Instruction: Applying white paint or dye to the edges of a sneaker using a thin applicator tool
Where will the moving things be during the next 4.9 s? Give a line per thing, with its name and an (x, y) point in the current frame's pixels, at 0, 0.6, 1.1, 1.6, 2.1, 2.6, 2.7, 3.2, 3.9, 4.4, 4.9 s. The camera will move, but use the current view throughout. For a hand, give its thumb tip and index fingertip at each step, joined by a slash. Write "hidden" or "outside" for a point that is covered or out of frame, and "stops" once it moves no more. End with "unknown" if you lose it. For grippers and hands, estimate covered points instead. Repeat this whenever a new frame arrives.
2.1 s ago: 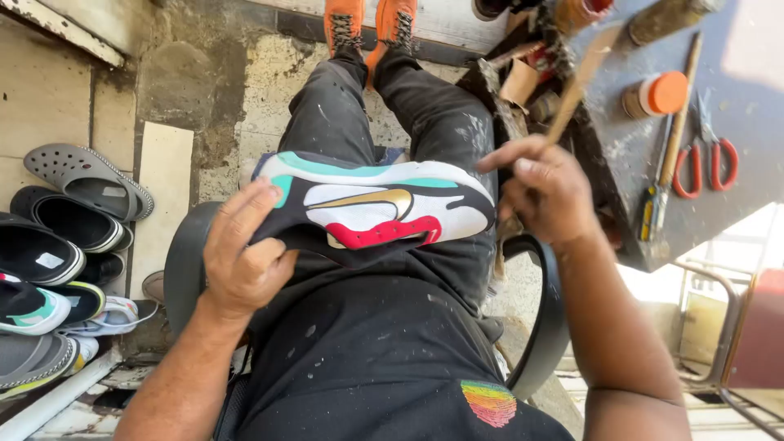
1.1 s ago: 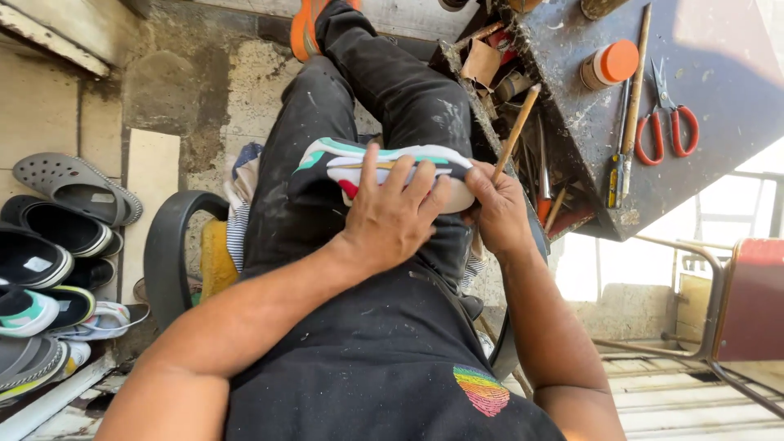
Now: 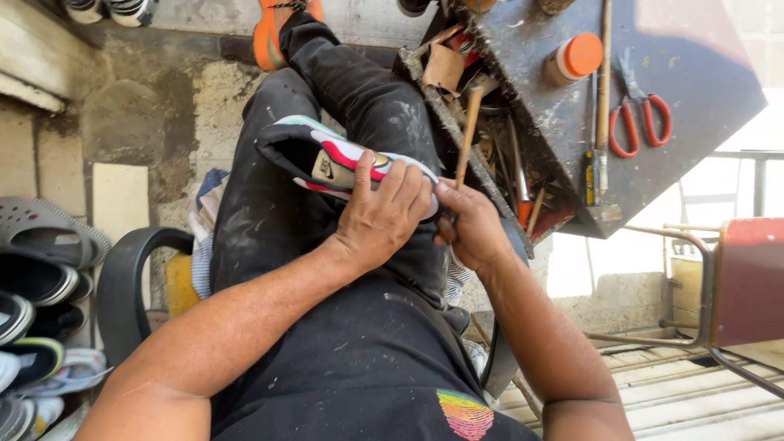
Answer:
multicolored Nike sneaker: (347, 165) (384, 167) (402, 141) (402, 141) (402, 141) (402, 141) (402, 141) (386, 153) (407, 118) (428, 98) (419, 102)
thin wooden-handled paintbrush: (466, 147) (616, 53) (660, 11) (601, 74) (588, 81) (668, 24) (664, 45) (640, 149) (691, 150) (680, 106) (666, 101)
small jar of white paint: (562, 65) (562, 65) (583, 44) (563, 105) (564, 111) stops
orange jar lid: (583, 54) (583, 54) (612, 33) (578, 99) (572, 108) (576, 63) stops
left hand: (418, 194)/(424, 176) (431, 205)/(440, 184) (591, 113)/(568, 62) (420, 37)/(422, 49) (551, 115)/(566, 79) (546, 141)/(561, 43) (511, 107)/(526, 22) (434, 191)/(443, 185) (447, 182)/(455, 183) (457, 188)/(466, 181) (453, 191)/(463, 182)
right hand: (439, 188)/(428, 181) (582, 86)/(601, 83) (584, 46)/(635, 5) (561, 108)/(589, 86) (555, 112)/(582, 85) (623, 62)/(645, 43) (625, 90)/(640, 67) (555, 164)/(557, 156) (638, 144)/(628, 136) (608, 111)/(609, 103) (598, 106)/(606, 98)

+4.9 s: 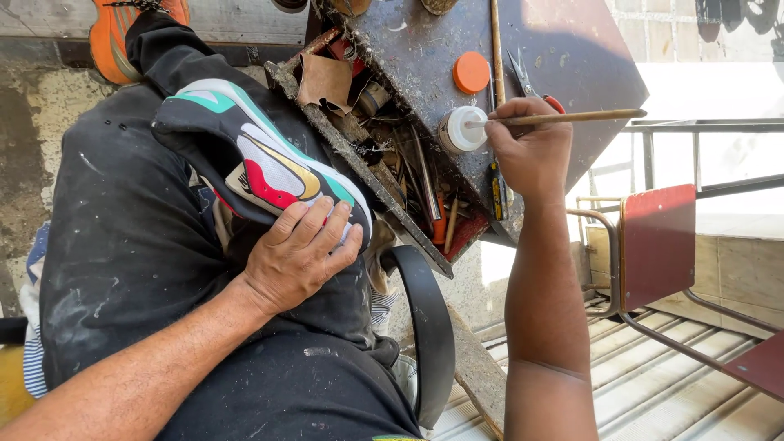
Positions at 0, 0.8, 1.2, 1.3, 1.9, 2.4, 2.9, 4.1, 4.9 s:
multicolored Nike sneaker: (263, 162) (246, 176) (239, 172) (235, 168) (225, 171) (221, 171) (224, 171) (252, 164) (240, 161)
thin wooden-handled paintbrush: (557, 118) (559, 183) (478, 190) (460, 195) (418, 207) (418, 216) (417, 202) (554, 116) (560, 157)
right hand: (494, 123)/(500, 116) (533, 142)/(532, 160) (392, 194)/(408, 183) (372, 195)/(391, 185) (342, 191)/(352, 192) (341, 192)/(349, 196) (344, 193)/(351, 198) (497, 128)/(498, 117) (521, 131)/(530, 145)

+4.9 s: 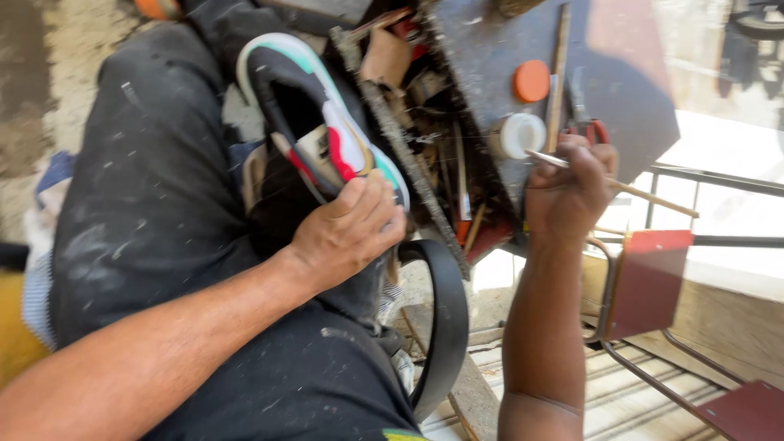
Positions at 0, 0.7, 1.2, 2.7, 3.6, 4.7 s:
thin wooden-handled paintbrush: (612, 184) (495, 198) (487, 214) (482, 221) (475, 197) (491, 209)
right hand: (578, 151)/(584, 166) (416, 185)/(428, 184) (410, 186)/(419, 189) (408, 190)/(421, 193) (400, 174)/(413, 181) (413, 189)/(428, 191)

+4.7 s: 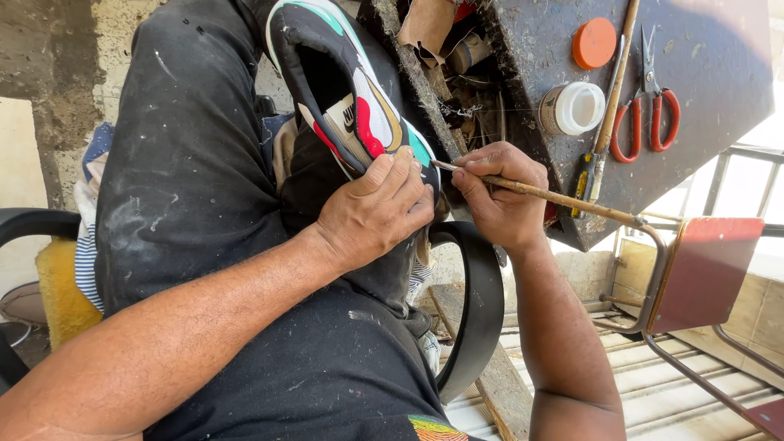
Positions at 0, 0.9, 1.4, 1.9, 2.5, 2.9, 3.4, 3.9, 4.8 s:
multicolored Nike sneaker: (353, 104) (338, 119) (333, 113) (325, 110) stops
thin wooden-handled paintbrush: (539, 192) (661, 232) (745, 191) (701, 129) (690, 184) (600, 201) (546, 203) (528, 222) (543, 214)
left hand: (425, 203)/(423, 190) (406, 204)/(432, 198) (410, 204)/(427, 197) (397, 202)/(426, 189) (408, 201)/(421, 188) stops
right hand: (452, 168)/(468, 171) (573, 200)/(588, 207) (648, 154)/(658, 148) (623, 117)/(630, 108) (644, 131)/(657, 158) (516, 185)/(534, 179) (455, 178)/(469, 184) (447, 192)/(453, 206) (452, 199)/(463, 208)

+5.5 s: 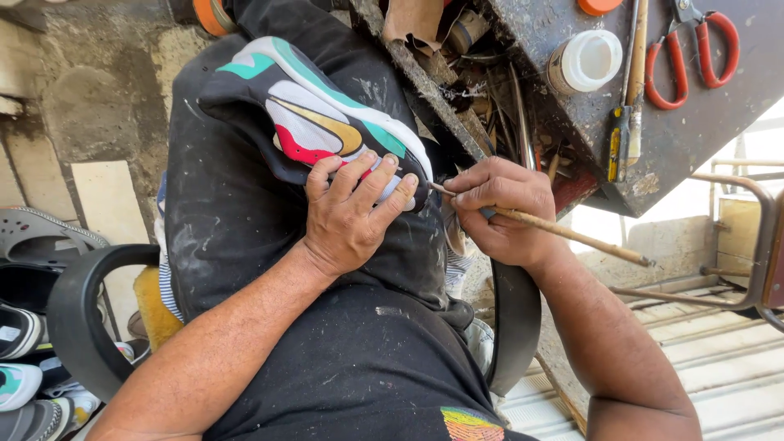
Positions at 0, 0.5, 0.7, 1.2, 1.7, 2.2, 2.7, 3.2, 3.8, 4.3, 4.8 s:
multicolored Nike sneaker: (316, 123) (309, 133) (300, 133) (299, 140) (298, 148) (305, 199) (305, 203) (305, 205) (305, 205) (297, 214) (296, 211)
thin wooden-handled paintbrush: (539, 223) (527, 232) (525, 242) (520, 260) (509, 258) (506, 274) (535, 285) (512, 290) (518, 281) (778, 55) (772, 44)
left hand: (396, 195)/(412, 178) (418, 202)/(408, 173) (409, 212)/(417, 136) (406, 221)/(407, 145) (410, 217)/(400, 138) (415, 190)/(395, 192) (408, 190)/(387, 198) (408, 188)/(387, 200) (406, 188)/(385, 198) (403, 186)/(372, 203) (403, 185)/(377, 202)
right hand: (447, 195)/(457, 208) (442, 186)/(443, 206) (436, 196)/(437, 216) (439, 224)/(443, 236) (433, 209)/(435, 221) (425, 223)/(423, 242) (447, 242)/(449, 259) (430, 243)/(429, 263) (431, 236)/(434, 259) (654, 60)/(654, 57) (651, 55)/(667, 43)

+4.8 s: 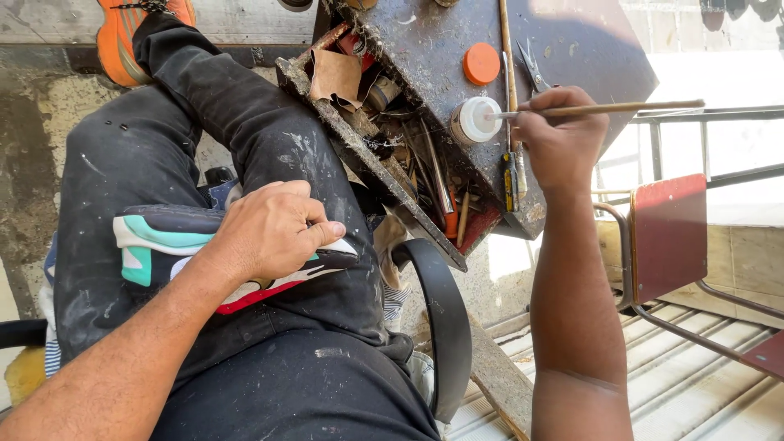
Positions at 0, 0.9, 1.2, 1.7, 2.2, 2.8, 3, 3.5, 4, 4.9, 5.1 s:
thin wooden-handled paintbrush: (594, 109) (483, 259) (467, 270) (453, 268) (461, 266) (456, 278) (456, 282) (454, 281) (454, 282) (429, 306) (412, 316)
left hand: (340, 225)/(316, 242) (345, 225)/(324, 234) stops
right hand: (523, 114)/(531, 106) (391, 260)/(403, 253) (376, 261)/(385, 261) (359, 256)/(366, 262) (373, 254)/(377, 263) (362, 257)/(367, 267) (360, 258)/(364, 269) (360, 257)/(362, 268) (369, 259)/(371, 268) (342, 258)/(340, 277) (331, 265)/(325, 279)

